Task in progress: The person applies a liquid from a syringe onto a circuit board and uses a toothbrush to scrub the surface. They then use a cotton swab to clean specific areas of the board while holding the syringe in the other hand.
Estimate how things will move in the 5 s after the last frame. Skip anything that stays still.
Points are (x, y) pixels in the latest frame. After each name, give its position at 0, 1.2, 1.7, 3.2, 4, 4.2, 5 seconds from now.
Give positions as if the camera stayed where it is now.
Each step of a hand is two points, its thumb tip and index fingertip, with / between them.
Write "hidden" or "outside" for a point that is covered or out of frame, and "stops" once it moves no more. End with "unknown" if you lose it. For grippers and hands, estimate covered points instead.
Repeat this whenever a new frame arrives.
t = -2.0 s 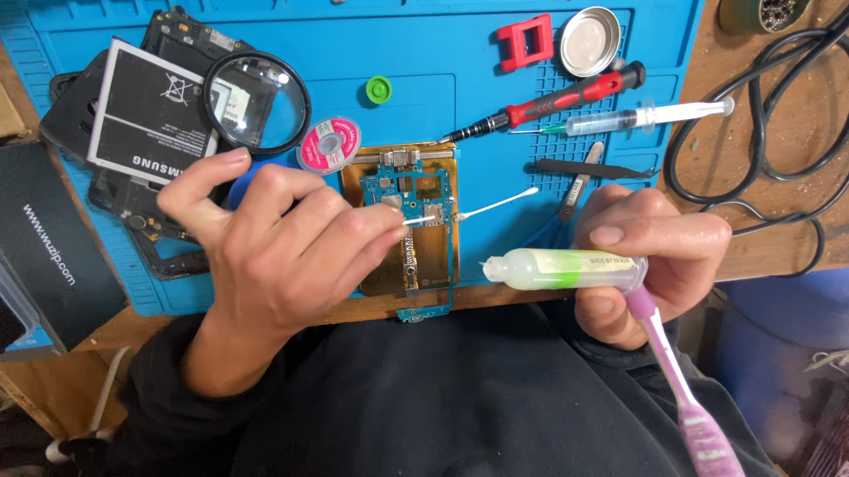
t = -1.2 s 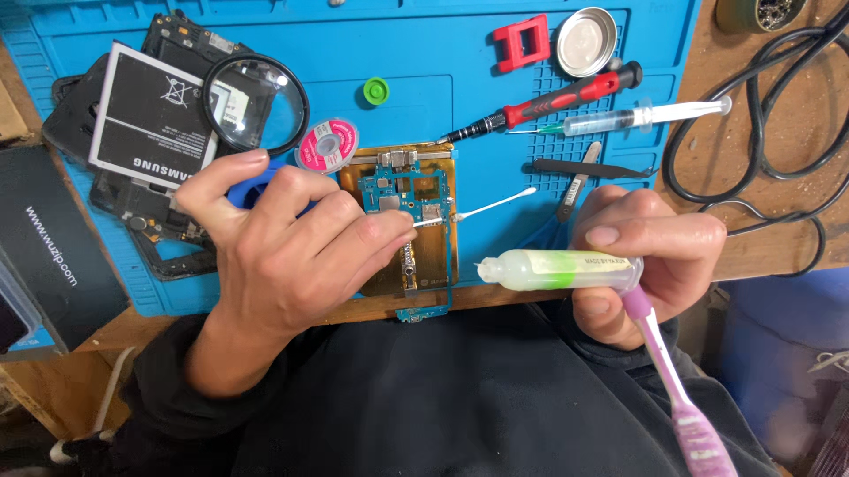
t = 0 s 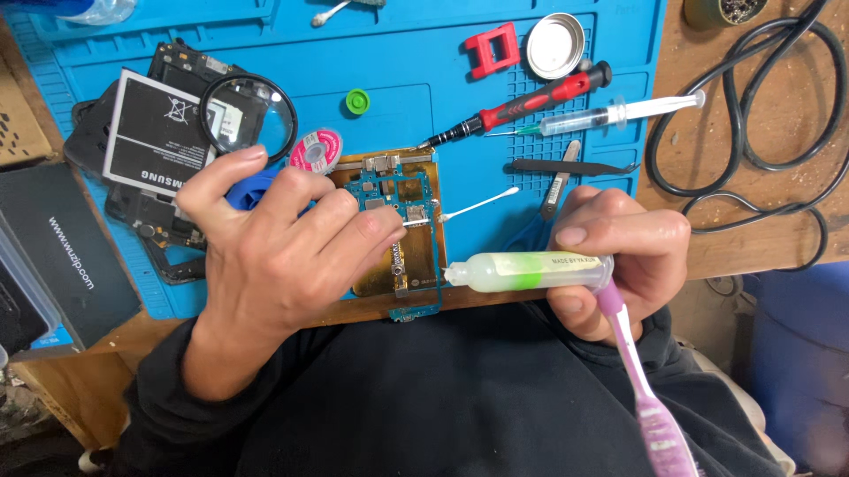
flux syringe with green and yellow label: (531, 272) (527, 271) (539, 270) (532, 270) (531, 269) (530, 269) (543, 240)
pink and white toothbrush: (639, 378) (636, 374) (653, 380) (646, 377) (643, 372) (643, 372) (688, 348)
white cotton swab: (407, 224) (405, 219) (415, 205) (417, 211) (414, 209) (411, 201) (362, 249)
left hand: (383, 197)/(369, 232) (399, 187)/(368, 222) (404, 144)/(389, 190) (389, 130)/(382, 189) (408, 166)/(382, 184) (406, 159)/(376, 181) (353, 226)/(347, 231)
right hand: (564, 288)/(578, 237) (560, 293)/(579, 239) (576, 296)/(592, 243) (568, 293)/(582, 239) (564, 291)/(582, 240) (564, 293)/(578, 238) (566, 270)/(605, 220)

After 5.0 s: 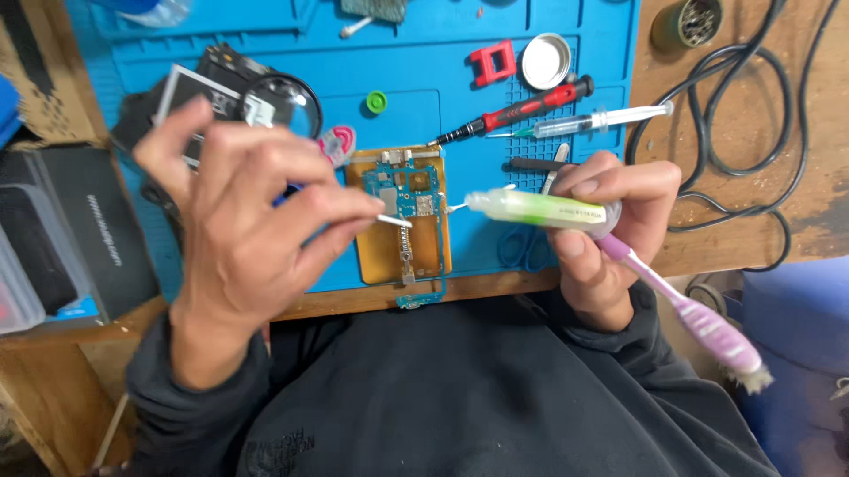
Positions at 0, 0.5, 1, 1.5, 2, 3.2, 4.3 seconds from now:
flux syringe with green and yellow label: (544, 211) (519, 203) (450, 124) (481, 143) (549, 101) (547, 110) (528, 100)
pink and white toothbrush: (670, 294) (630, 281) (533, 155) (638, 33) outside outside (697, 7)
white cotton swab: (386, 219) (375, 247) (359, 270) (374, 257) (350, 120) (377, 65) (377, 65)
small green syringe cap: (377, 102) (377, 102) (377, 102) (377, 102) (377, 102) (377, 102) (427, 135)
left hand: (381, 195)/(373, 204) (384, 241)/(358, 246) (386, 279)/(333, 269) (387, 248)/(370, 253) (352, 125)/(329, 138) (392, 118)/(363, 96) (432, 170)/(399, 125)
right hand: (565, 233)/(596, 193) (536, 237)/(571, 205) (473, 135)/(488, 95) (539, 126)/(525, 109) (639, 88)/(619, 75) (628, 97)/(612, 80) (590, 83)/(582, 61)

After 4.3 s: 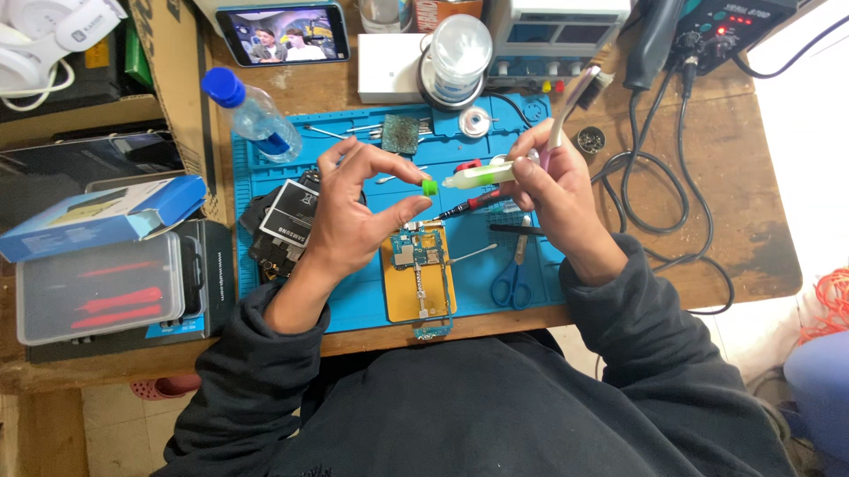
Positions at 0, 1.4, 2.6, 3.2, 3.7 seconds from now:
flux syringe with green and yellow label: (488, 175) (477, 184) (456, 201) hidden hidden
pink and white toothbrush: (560, 122) (546, 140) (513, 183) (418, 163) (413, 159)
left hand: (433, 201)/(414, 179) (436, 200)/(420, 185) (419, 192)/(410, 162) (342, 219)/(348, 208) (340, 235)/(348, 232)
right hand: (518, 161)/(514, 154) (501, 173)/(505, 158) (471, 212)/(476, 196) (420, 180)/(440, 163) (418, 182)/(443, 164)

